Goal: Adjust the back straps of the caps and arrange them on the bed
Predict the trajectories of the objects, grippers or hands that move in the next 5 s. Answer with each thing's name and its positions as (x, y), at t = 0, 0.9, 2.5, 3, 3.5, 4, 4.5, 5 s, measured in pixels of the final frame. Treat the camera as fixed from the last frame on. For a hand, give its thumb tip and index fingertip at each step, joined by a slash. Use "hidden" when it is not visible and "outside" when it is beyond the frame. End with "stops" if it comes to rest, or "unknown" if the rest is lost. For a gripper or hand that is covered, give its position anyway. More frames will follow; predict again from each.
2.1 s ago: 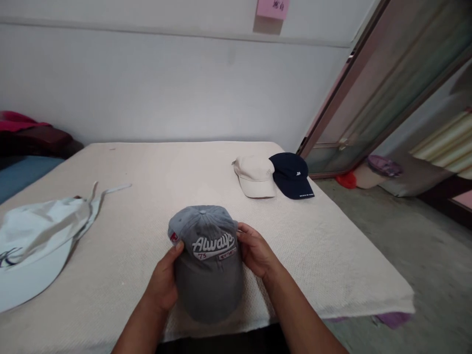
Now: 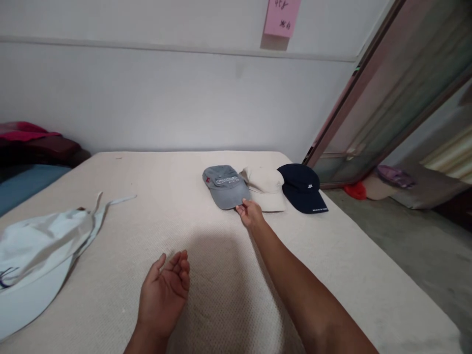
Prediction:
white CK cap: (33, 265) (33, 265) (129, 226) (237, 255) (208, 347) outside outside outside
left hand: (171, 259)/(179, 254) (138, 269)/(134, 267) (123, 288)/(126, 296) (232, 325)/(226, 332) (163, 300)/(165, 296) outside/(214, 338) (225, 333)/(232, 313) (224, 311)/(224, 295)

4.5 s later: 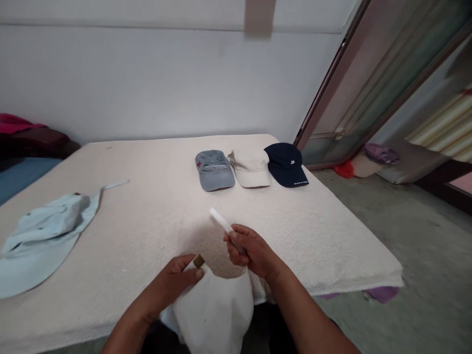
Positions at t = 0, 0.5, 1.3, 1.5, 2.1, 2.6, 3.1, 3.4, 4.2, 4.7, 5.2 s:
white CK cap: (212, 310) (222, 305) (217, 315) (216, 315) (214, 318) (217, 319) (219, 321) (218, 320) (217, 322) stops
left hand: (205, 271)/(213, 259) (204, 256)/(206, 247) (202, 259)/(204, 268) (200, 260)/(202, 269) (196, 258)/(196, 270) (200, 258)/(197, 275) (208, 269)/(209, 280) (208, 265)/(208, 272) (206, 271)/(208, 269) (203, 268)/(206, 266) (202, 269)/(204, 265)
right hand: (232, 232)/(227, 240) (242, 226)/(236, 232) (221, 249)/(219, 259) (219, 253)/(219, 261) (217, 261)/(217, 271) (224, 261)/(223, 270) (223, 268)/(222, 271) (223, 259)/(216, 257) (215, 267)/(216, 264) (219, 253)/(214, 258) (216, 268)/(219, 270)

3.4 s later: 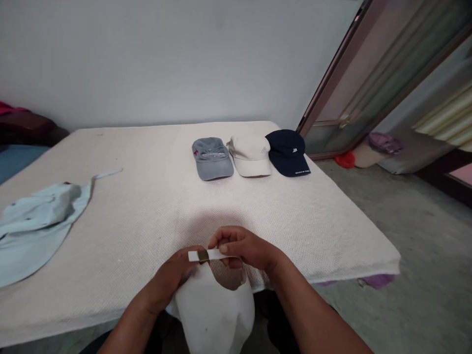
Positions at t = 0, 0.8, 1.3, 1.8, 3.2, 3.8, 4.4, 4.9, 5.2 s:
white CK cap: (214, 313) (213, 315) (211, 312) (211, 313) (210, 313) (211, 317) (211, 317) (210, 313) (196, 291)
left hand: (204, 256)/(204, 262) (202, 261)/(205, 260) (199, 259)/(203, 256) (198, 260)/(200, 256) (200, 261)/(202, 254) (206, 269)/(207, 259) (201, 276)/(203, 262) (204, 260)/(202, 271) (168, 239)/(173, 237)
right hand: (220, 250)/(213, 248) (211, 258)/(212, 255) (215, 244)/(210, 248) (212, 259)/(216, 261) (212, 254)/(218, 258) (208, 269)/(217, 265) (205, 268)/(214, 267) (203, 261)/(213, 263) (214, 240)/(214, 249)

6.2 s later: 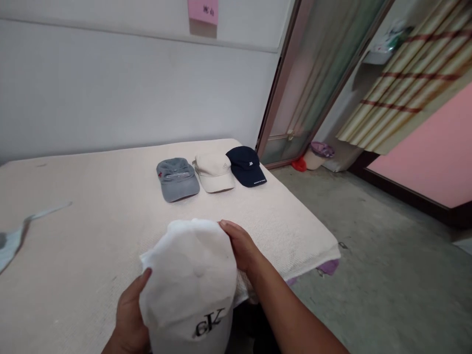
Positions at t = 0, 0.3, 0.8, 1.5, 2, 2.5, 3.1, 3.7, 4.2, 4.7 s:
white CK cap: (190, 290) (170, 275) (231, 225) (280, 215) stops
pale blue Polo cap: (7, 248) (7, 248) (7, 248) (7, 248) (7, 248) (7, 248) (7, 248) (117, 279) (137, 280) (104, 340)
left hand: (159, 276)/(167, 267) (129, 253)/(140, 237) (184, 246)/(190, 231) (195, 258)/(199, 248) (161, 262)/(159, 256) outside outside (142, 320)/outside (91, 294)/(123, 280) (91, 321)/(96, 315)
right hand: (221, 223)/(222, 230) (222, 247)/(215, 256) (281, 222)/(275, 213) (316, 219)/(313, 217) (250, 229)/(245, 231) (153, 284)/(147, 293) (120, 296)/(114, 302) (170, 222)/(154, 228) (187, 240)/(178, 240) (171, 315)/(153, 298)

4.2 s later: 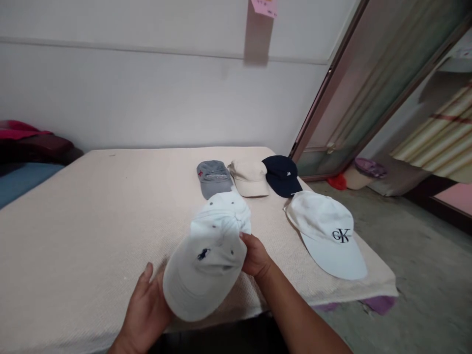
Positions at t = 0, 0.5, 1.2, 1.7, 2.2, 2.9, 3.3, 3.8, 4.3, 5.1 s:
pale blue Polo cap: (209, 256) (197, 294) (201, 316) (202, 337) (204, 340) (200, 345) (198, 350) stops
left hand: (157, 261)/(181, 257) (161, 282)/(166, 277) (165, 276)/(176, 266) (190, 300)/(202, 280) (188, 284)/(193, 280) (191, 282)/(191, 285) (189, 289)/(189, 285) (188, 289)/(187, 286) (191, 287)/(190, 292) (193, 292)/(193, 292)
right hand: (239, 233)/(227, 232) (227, 296)/(206, 277) (238, 280)/(228, 269) (226, 272)/(217, 265) (221, 244)/(211, 250) (212, 266)/(214, 271) (205, 280)/(207, 286) (205, 279)/(209, 285) (207, 286)/(209, 290) (210, 288)/(209, 290)

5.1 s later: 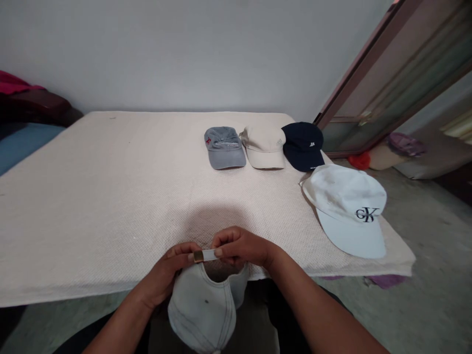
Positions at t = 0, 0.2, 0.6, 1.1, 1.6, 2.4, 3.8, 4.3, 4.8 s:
pale blue Polo cap: (205, 303) (205, 304) (205, 304) (203, 298) (206, 301) (209, 302) (275, 257) (309, 230) (286, 207)
left hand: (199, 256)/(199, 256) (201, 256)/(201, 256) (203, 257)/(203, 258) (193, 250)/(192, 250) (201, 255)/(203, 253) unknown
right hand: (217, 255)/(216, 256) (216, 252)/(217, 254) (211, 256)/(214, 257) (217, 247)/(218, 249) (213, 249)/(214, 250) (211, 253)/(211, 253) (267, 211)/(262, 212) (302, 183)/(297, 181) unknown

